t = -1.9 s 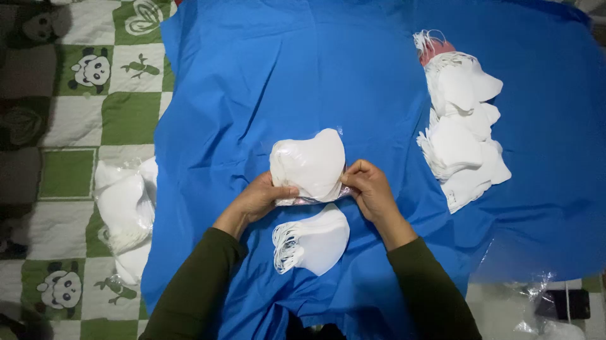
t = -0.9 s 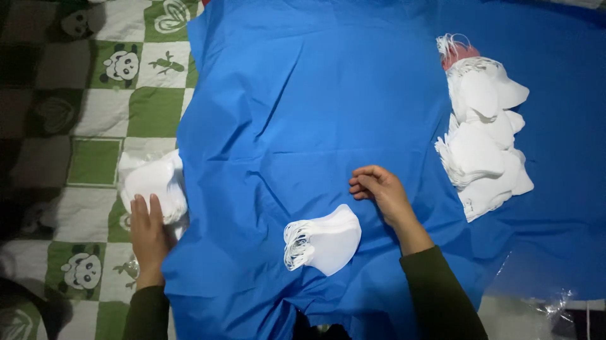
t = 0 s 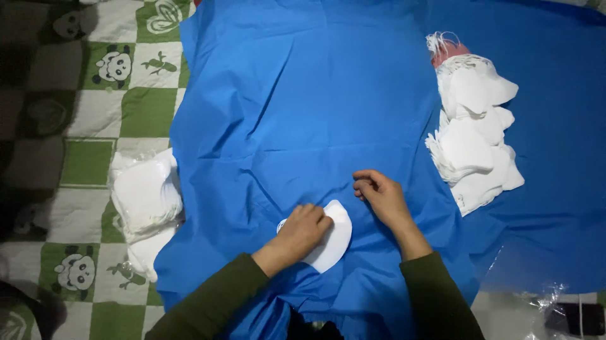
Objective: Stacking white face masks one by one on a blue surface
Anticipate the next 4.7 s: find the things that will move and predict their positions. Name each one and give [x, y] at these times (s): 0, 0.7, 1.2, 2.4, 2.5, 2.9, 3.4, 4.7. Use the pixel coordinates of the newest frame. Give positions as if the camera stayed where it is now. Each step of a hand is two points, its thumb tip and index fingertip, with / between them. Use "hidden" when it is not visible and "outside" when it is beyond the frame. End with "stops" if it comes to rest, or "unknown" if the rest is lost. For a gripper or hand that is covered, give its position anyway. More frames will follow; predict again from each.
small stack of white masks: [324, 240] [324, 222] [323, 226] [324, 227] [324, 227] [324, 227] hidden hidden
thick stack of white masks: [461, 148] [461, 148] [461, 150] [472, 138] [459, 138] [419, 156] [345, 254] [321, 236]
left hand: [325, 230]/[326, 224] [322, 221]/[319, 182] [322, 222]/[322, 193] [323, 221]/[324, 189] [323, 221]/[324, 188] [326, 219]/[324, 182] [324, 261]/[345, 214] [322, 225]/[323, 198]
right hand: [362, 183]/[354, 174] [438, 153]/[451, 143] [470, 163]/[473, 174] [477, 149]/[491, 133] [466, 148]/[478, 127] [433, 159]/[444, 140] [376, 204]/[367, 179] [348, 196]/[338, 182]

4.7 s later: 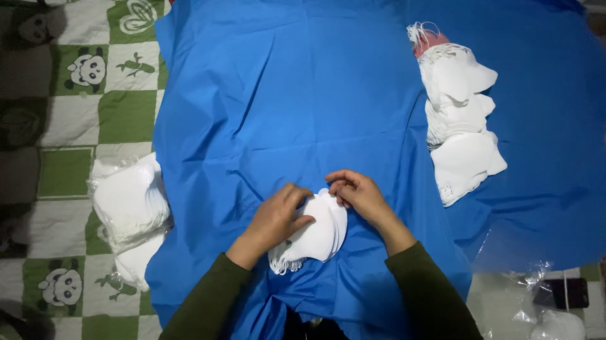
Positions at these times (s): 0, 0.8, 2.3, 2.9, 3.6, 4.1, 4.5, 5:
thick stack of white masks: [466, 165] [464, 162] [379, 268] [287, 265] [302, 251] [294, 250] stops
white face mask: hidden hidden hidden hidden [322, 244] [322, 244] [323, 242] [317, 194]
left hand: [313, 221]/[312, 194] [318, 223]/[318, 196] [296, 202]/[302, 163] [303, 240]/[310, 199] [309, 240]/[304, 209] [322, 243]/[320, 223] [318, 241]/[313, 231] [308, 194]/[298, 170]
right hand: [338, 191]/[327, 177] [473, 157]/[495, 147] [415, 244]/[386, 222] [326, 222]/[300, 208] [337, 190]/[330, 183] [337, 192]/[334, 179] [336, 197]/[331, 188] [337, 197]/[334, 193]

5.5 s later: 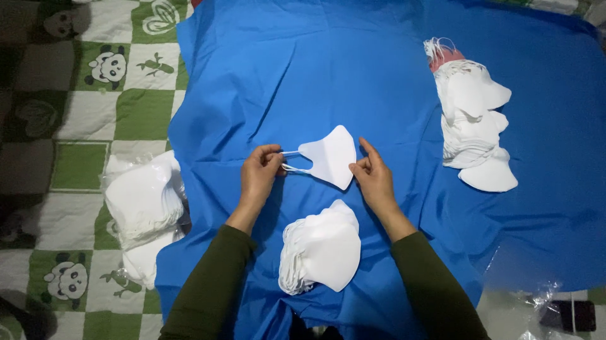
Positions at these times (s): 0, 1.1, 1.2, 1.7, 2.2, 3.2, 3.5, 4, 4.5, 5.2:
white face mask: [333, 255] [333, 255] [333, 255] [333, 255] [333, 228] [335, 155] [328, 155] stops
left hand: [282, 157]/[280, 148] [287, 159]/[284, 145] [296, 166]/[295, 153] [323, 252]/[317, 238] [318, 225]/[313, 219] [286, 154]/[285, 143] [284, 151]/[283, 140] [289, 158]/[286, 141] [286, 159]/[289, 145] [322, 227]/[324, 211]
right hand: [353, 165]/[362, 139] [350, 164]/[352, 147] [358, 165]/[360, 148] [360, 198]/[353, 188] [351, 219]/[344, 213] [358, 164]/[366, 141] [348, 164]/[348, 147] [347, 162]/[357, 145] [348, 167]/[362, 140] [367, 184]/[380, 154]

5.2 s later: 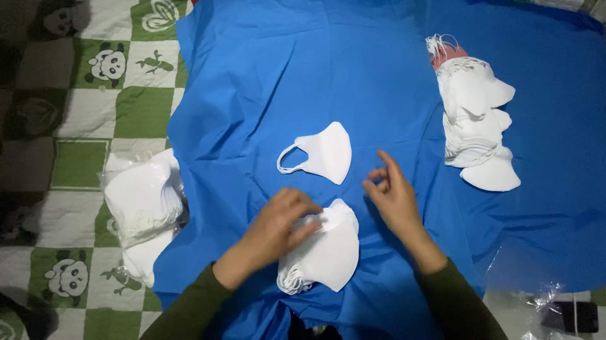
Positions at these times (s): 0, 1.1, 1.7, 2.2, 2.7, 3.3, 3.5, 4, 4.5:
white face mask: [332, 254] [339, 219] [339, 154] [330, 152] stops
white face mask: hidden hidden [332, 255] [332, 255] [332, 255] [332, 255] [332, 255] [331, 253] [328, 224]
left hand: [320, 228]/[321, 212] [307, 230]/[313, 204] [290, 160]/[289, 143] [288, 157]/[286, 142] [285, 157]/[286, 145] [291, 164]/[286, 142] [324, 219]/[321, 208] [323, 249]/[322, 233] [314, 218]/[314, 202]
right hand: [366, 183]/[379, 153] [365, 219]/[363, 216] [363, 162]/[369, 139] [352, 159]/[350, 143] [348, 160]/[346, 147] [352, 165]/[355, 145] [360, 190]/[356, 174] [362, 194]/[357, 184] [344, 213]/[342, 208]

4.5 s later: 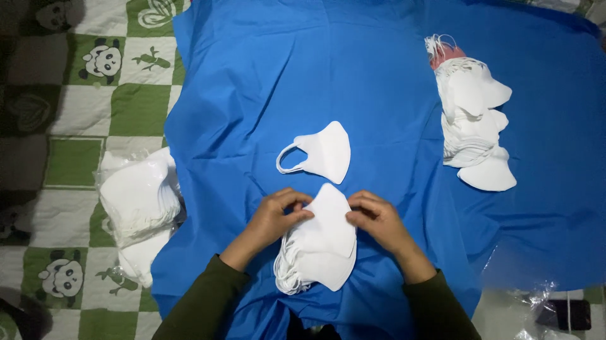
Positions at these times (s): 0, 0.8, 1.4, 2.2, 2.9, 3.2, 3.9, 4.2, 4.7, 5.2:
white face mask: [328, 223] [335, 153] [327, 153] [325, 152] [327, 152] [327, 152] hidden hidden hidden hidden
white face mask: hidden [330, 254] [330, 254] [330, 254] [330, 254] [327, 221] [337, 167] [330, 151] stops
left hand: [313, 217]/[313, 201] [290, 154]/[290, 140] [283, 159]/[286, 142] [285, 161]/[289, 144] [316, 249]/[317, 229] [312, 220]/[310, 211] [290, 169]/[290, 157] [286, 158]/[286, 145] stops
right hand: [344, 213]/[342, 207] [358, 164]/[365, 139] [346, 164]/[348, 145] [346, 162]/[346, 146] [353, 193]/[349, 177] [349, 196]/[340, 188] [361, 178]/[369, 153] [352, 164]/[358, 141] [346, 166]/[349, 147] [343, 167]/[345, 148]

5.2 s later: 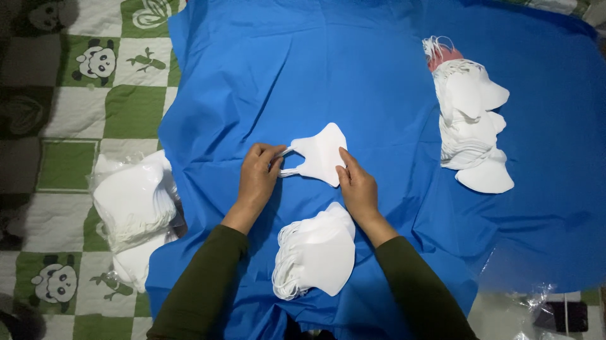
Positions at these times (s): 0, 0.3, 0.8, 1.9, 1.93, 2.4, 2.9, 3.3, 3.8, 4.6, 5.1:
white face mask: [328, 258] [328, 258] [328, 258] [327, 256] [327, 256] [328, 182] [333, 150] [327, 152] [324, 154] stops
left hand: [280, 159]/[284, 147] [282, 160]/[287, 148] [286, 162]/[280, 141] [317, 239]/[312, 235] [317, 236]/[313, 231] [301, 208]/[294, 175] [285, 156]/[287, 142] [283, 154]/[284, 141] [277, 160]/[294, 147] stops
right hand: [340, 170]/[342, 150] [339, 170]/[340, 152] [362, 164]/[363, 145] [346, 189]/[340, 183] [346, 190]/[339, 187] [346, 203]/[345, 180] [358, 168]/[362, 142] [347, 169]/[349, 149] [343, 172]/[346, 152] [339, 167]/[360, 145] [339, 168]/[357, 146]

